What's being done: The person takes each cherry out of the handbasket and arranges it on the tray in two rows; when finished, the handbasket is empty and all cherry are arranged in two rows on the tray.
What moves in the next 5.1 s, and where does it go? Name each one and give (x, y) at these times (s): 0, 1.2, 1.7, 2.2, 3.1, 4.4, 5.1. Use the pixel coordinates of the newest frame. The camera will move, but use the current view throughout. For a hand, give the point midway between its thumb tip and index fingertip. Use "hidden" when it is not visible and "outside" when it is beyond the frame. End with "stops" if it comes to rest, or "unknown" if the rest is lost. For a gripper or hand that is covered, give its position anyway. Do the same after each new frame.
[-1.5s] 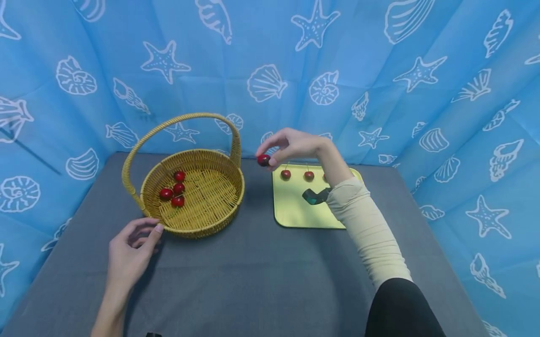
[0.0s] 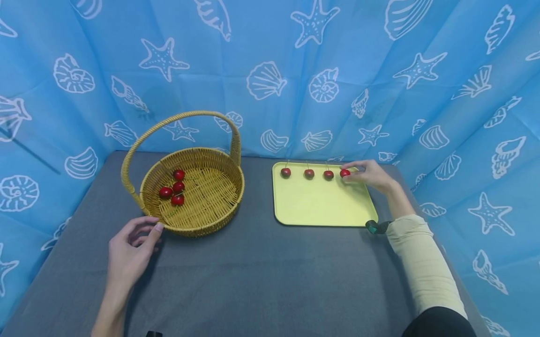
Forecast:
right hand: (348, 174) (349, 176) (350, 171) (331, 162) (270, 164) (190, 157) (179, 174)

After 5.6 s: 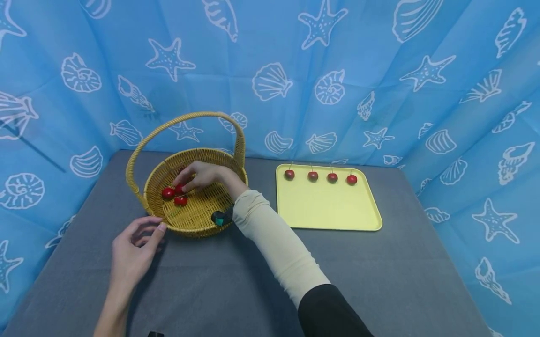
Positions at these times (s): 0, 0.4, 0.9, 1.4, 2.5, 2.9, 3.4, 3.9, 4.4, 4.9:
red cherry: (180, 189) (183, 189) (186, 174) (199, 169) (291, 163) (302, 175) (296, 187) (291, 195) stops
right hand: (184, 188) (187, 190) (190, 174) (204, 170) (294, 164) (303, 180) (299, 189) (294, 199) (294, 201) (300, 191)

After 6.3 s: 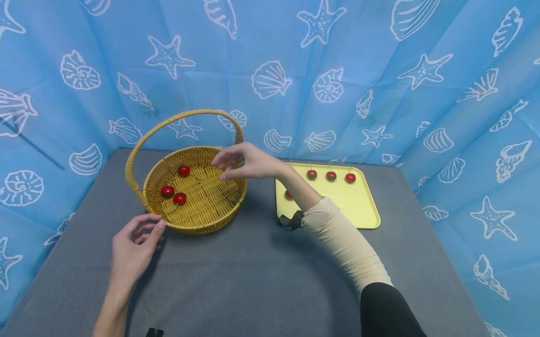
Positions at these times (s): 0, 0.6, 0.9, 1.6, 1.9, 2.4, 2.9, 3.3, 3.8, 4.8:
red cherry: (180, 198) (180, 198) (180, 198) (180, 198) (178, 200) (180, 201) (186, 189) (198, 181) (238, 163) (306, 169)
right hand: (222, 172) (191, 168) (177, 171) (180, 189) (183, 197) (184, 201) (189, 191) (198, 183) (240, 167) (310, 171)

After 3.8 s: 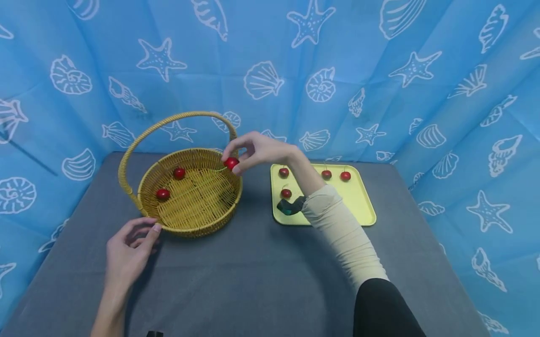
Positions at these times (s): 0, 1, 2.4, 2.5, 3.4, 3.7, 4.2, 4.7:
red cherry: (232, 164) (301, 168) (309, 192) stops
right hand: (234, 168) (305, 171) (315, 196) (315, 196) (303, 178) (289, 175) (256, 172) (223, 165)

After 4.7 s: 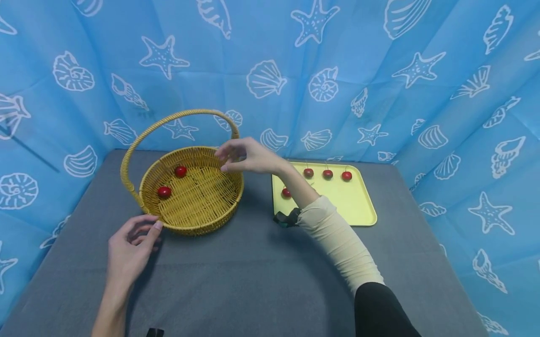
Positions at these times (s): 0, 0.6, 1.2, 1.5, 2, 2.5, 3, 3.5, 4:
red cherry: (181, 171) (181, 171) (181, 171) (181, 171) (180, 171) (180, 172) (179, 178) (178, 189) (179, 190)
right hand: (225, 163) (195, 155) (183, 156) (184, 162) (183, 171) (184, 175) (184, 179) (184, 186) (183, 191)

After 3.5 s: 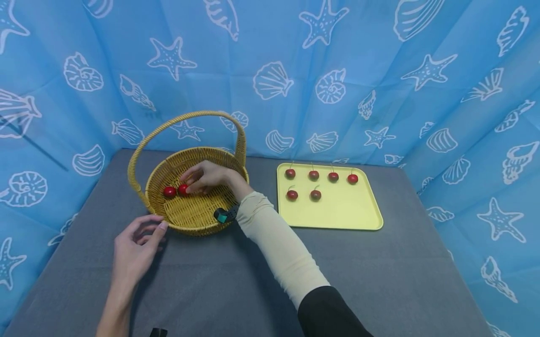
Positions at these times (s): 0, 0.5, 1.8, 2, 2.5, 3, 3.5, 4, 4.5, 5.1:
red cherry: (183, 189) (184, 190) (215, 182) (231, 177) (287, 164) (320, 171) (338, 182) (336, 193) stops
right hand: (189, 187) (188, 191) (219, 180) (236, 177) (289, 168) (322, 174) (337, 185) (337, 196) (336, 199) (339, 193)

